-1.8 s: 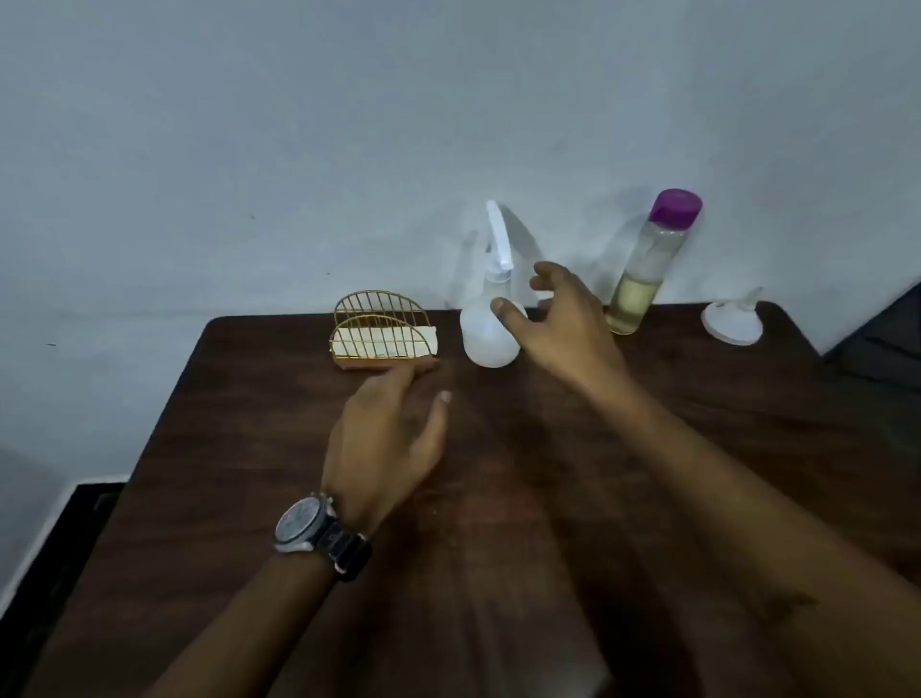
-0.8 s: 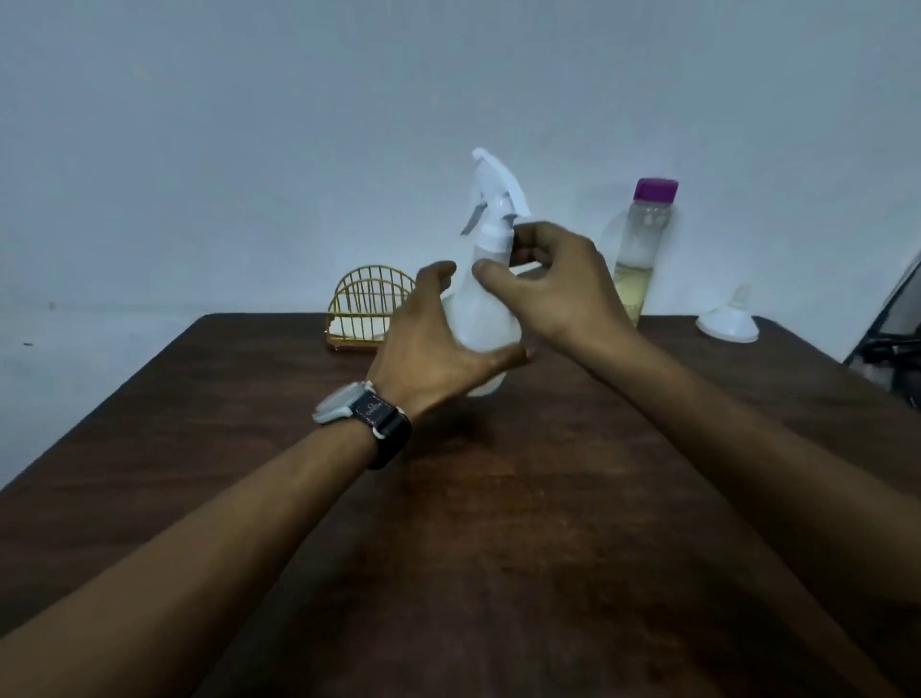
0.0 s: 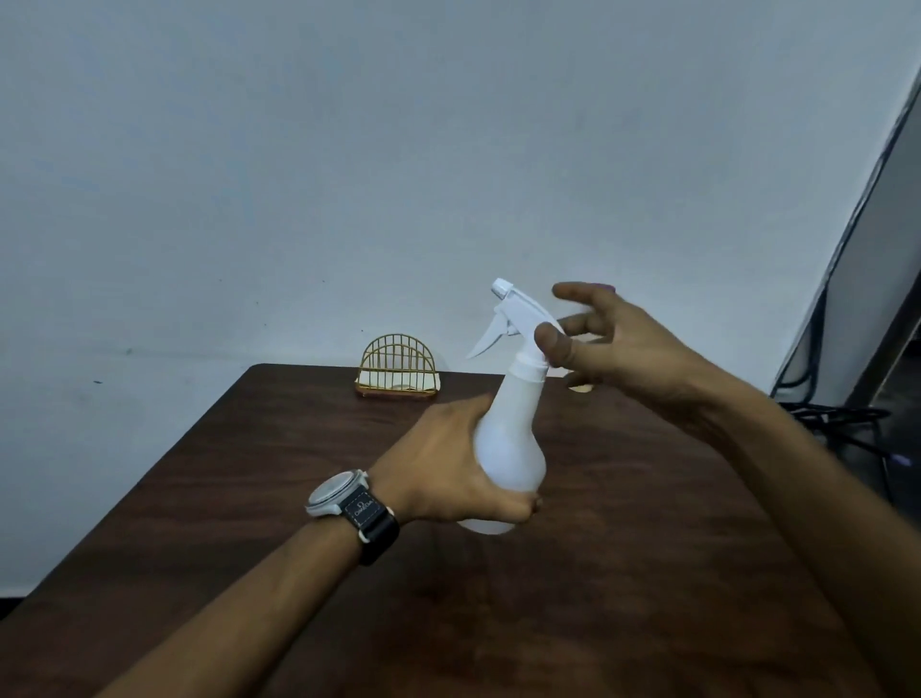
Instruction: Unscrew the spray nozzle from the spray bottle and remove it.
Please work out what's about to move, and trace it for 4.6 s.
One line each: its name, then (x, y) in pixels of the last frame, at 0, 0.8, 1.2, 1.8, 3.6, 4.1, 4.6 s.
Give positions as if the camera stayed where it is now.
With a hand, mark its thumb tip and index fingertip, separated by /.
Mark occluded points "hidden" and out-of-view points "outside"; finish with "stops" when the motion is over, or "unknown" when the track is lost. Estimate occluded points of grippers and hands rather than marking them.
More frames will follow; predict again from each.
white translucent spray bottle body: (505, 455) (527, 454) (525, 455) (523, 469) (509, 479) (467, 497) (424, 472)
white spray nozzle with dip tube: (521, 318) (574, 354) (576, 356) (582, 372) (673, 301) (729, 312) (792, 323)
left hand: (538, 499)/(516, 435) (554, 502)/(515, 377) (551, 499)/(513, 377) (539, 524)/(507, 370) (519, 536)/(499, 395) (469, 539)/(473, 412) (447, 514)/(411, 394)
right hand: (523, 343)/(543, 296) (588, 362)/(518, 338) (508, 372)/(549, 380) (582, 429)/(541, 394) (636, 327)/(624, 298) unknown

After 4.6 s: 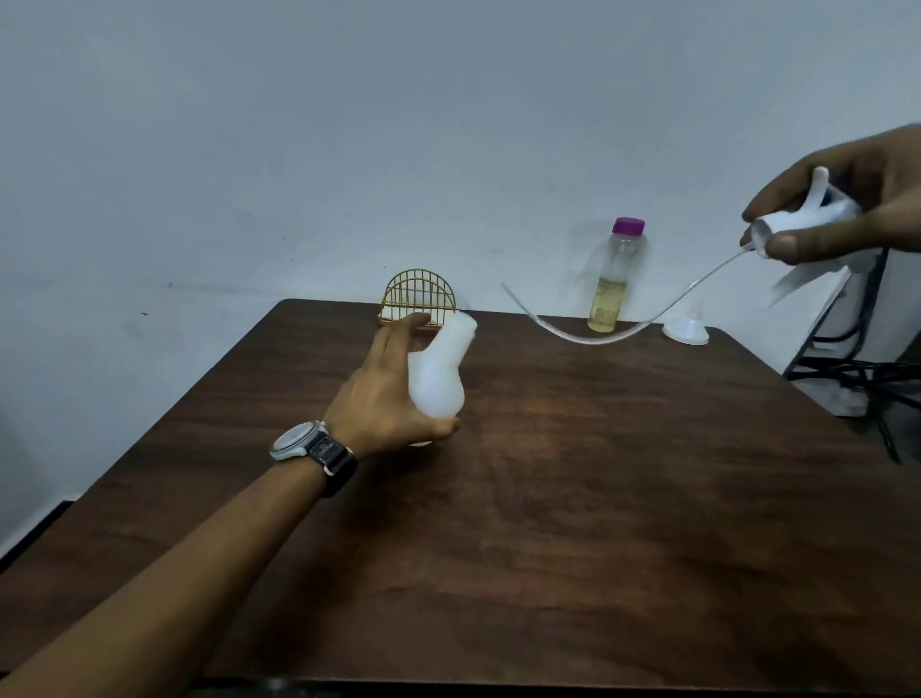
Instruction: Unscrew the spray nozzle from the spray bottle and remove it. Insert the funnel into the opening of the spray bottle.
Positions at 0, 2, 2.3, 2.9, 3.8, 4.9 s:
white translucent spray bottle body: (436, 381) hidden (499, 405) (500, 406) (499, 407) (508, 422)
white spray nozzle with dip tube: (813, 226) (687, 465) stops
white plastic funnel: (686, 330) (659, 329) (671, 319) (584, 281) (502, 305) (511, 313)
right hand: (797, 237)/(748, 220) (658, 324)/(673, 322) (665, 334)/(682, 312) (554, 310)/(553, 316) (491, 316)/(531, 257) (597, 286)/(599, 267)

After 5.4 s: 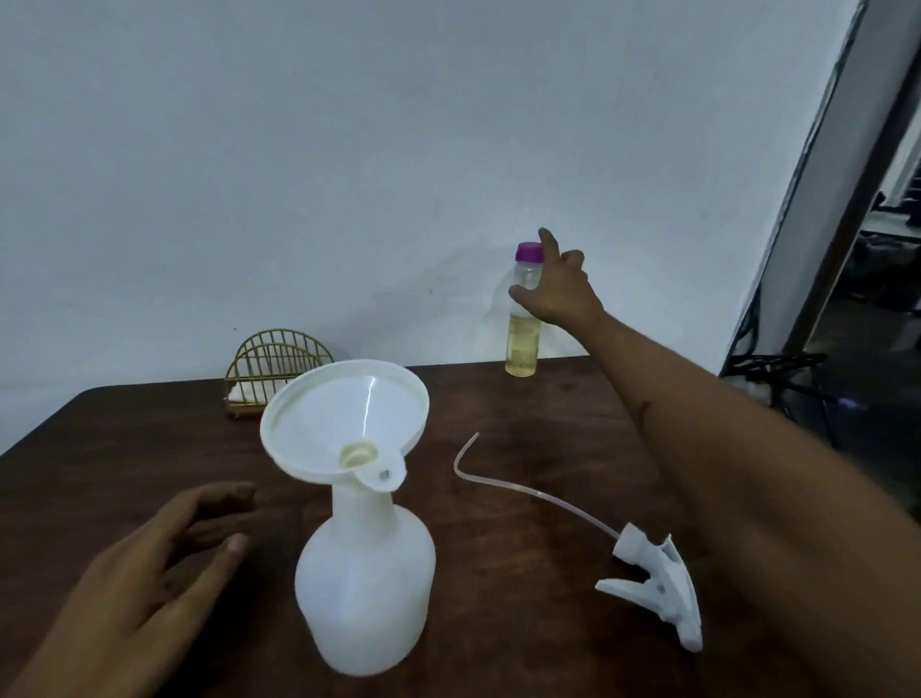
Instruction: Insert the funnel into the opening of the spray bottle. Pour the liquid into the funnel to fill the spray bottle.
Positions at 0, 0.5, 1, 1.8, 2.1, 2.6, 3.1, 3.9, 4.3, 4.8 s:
purple bottle cap: (530, 252) (526, 260) (677, 8) hidden hidden hidden hidden hidden hidden hidden
right hand: (512, 290)/(543, 235) (510, 306)/(528, 247) (574, 179)/outside unknown

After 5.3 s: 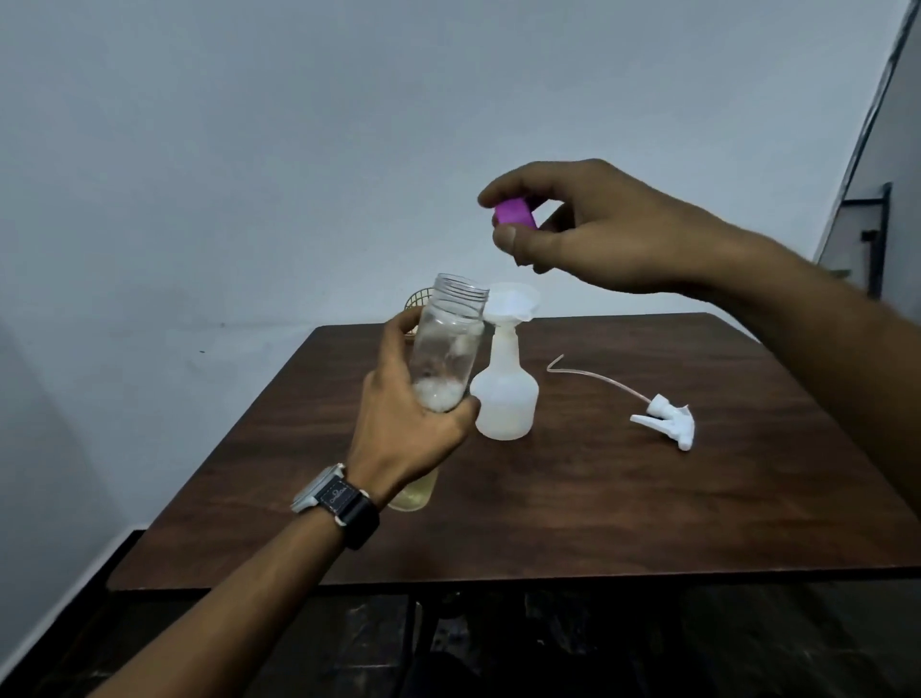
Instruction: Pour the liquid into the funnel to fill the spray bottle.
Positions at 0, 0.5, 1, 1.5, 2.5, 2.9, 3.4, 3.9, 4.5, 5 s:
tall clear plastic bottle: (436, 391) (403, 350) (406, 349) (410, 327) (410, 311) (409, 307) (408, 304) (407, 301) (408, 298) (413, 293)
purple bottle cap: (515, 222) (592, 356) (538, 339) (533, 333) (532, 327) stops
left hand: (473, 395)/(431, 314) (460, 339)/(417, 292) (464, 345)/(432, 312) (466, 329)/(439, 293) (444, 319)/(447, 275) (442, 317)/(447, 274) (438, 315)/(446, 275) (434, 316)/(448, 276) (436, 313)/(447, 274) (453, 310)/(449, 278)
right hand: (499, 230)/(479, 205) (549, 338)/(567, 313) (490, 340)/(534, 273) (492, 331)/(529, 276) stops

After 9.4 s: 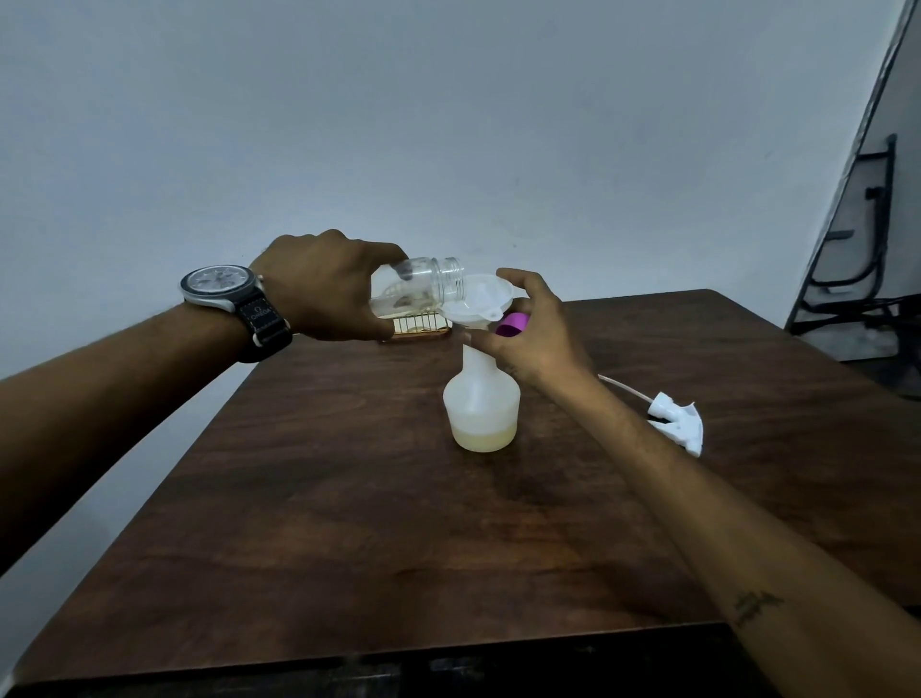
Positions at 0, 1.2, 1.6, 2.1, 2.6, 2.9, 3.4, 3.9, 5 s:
tall clear plastic bottle: (364, 289) (366, 287) (365, 286) (365, 286) (366, 284) (367, 280) (367, 279) (369, 273) (371, 222)
left hand: (401, 317)/(410, 266) (400, 317)/(412, 265) (397, 315)/(410, 264) (394, 314)/(410, 264) (394, 314)/(411, 264) (392, 311)/(413, 260) (393, 310)/(414, 260) (396, 302)/(418, 254) (399, 281)/(449, 232)

